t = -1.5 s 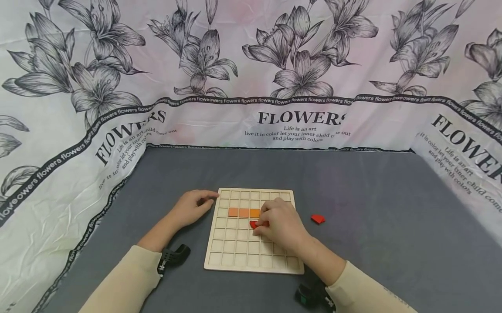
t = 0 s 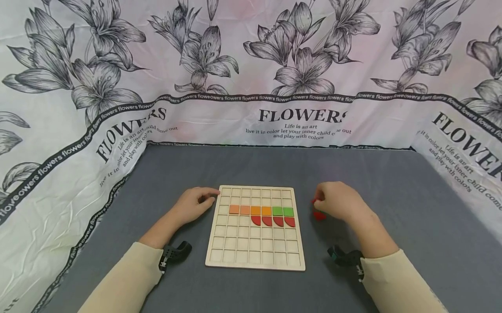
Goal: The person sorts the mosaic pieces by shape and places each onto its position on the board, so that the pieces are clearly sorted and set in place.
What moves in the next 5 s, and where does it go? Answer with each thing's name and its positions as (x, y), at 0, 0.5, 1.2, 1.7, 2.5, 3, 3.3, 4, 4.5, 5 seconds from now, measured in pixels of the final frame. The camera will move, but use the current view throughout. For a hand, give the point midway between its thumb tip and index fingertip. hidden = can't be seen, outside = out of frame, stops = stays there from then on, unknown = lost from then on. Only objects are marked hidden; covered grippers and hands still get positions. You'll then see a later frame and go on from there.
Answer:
red quarter-circle mosaic piece: (315, 202) (298, 187) (248, 195) (246, 218) (244, 219) (245, 219) (245, 219) (245, 219) (245, 219) hidden
red quarter-circle mosaic piece: (319, 216) (319, 216) (319, 216) (319, 216) (319, 216) (319, 216) (316, 213) (311, 197) (277, 190) (233, 222)
right hand: (320, 203) (302, 184) (251, 195) (249, 220) (249, 224) (299, 201) (323, 216) (316, 201) (281, 192) (237, 225)

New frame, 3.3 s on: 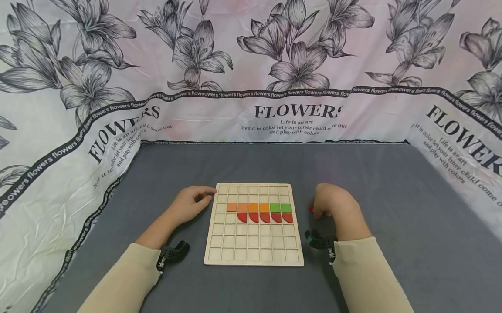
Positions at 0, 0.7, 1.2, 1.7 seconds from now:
red quarter-circle mosaic piece: (313, 209) (307, 193) (273, 187) (231, 220)
right hand: (320, 212) (313, 197) (278, 188) (235, 223)

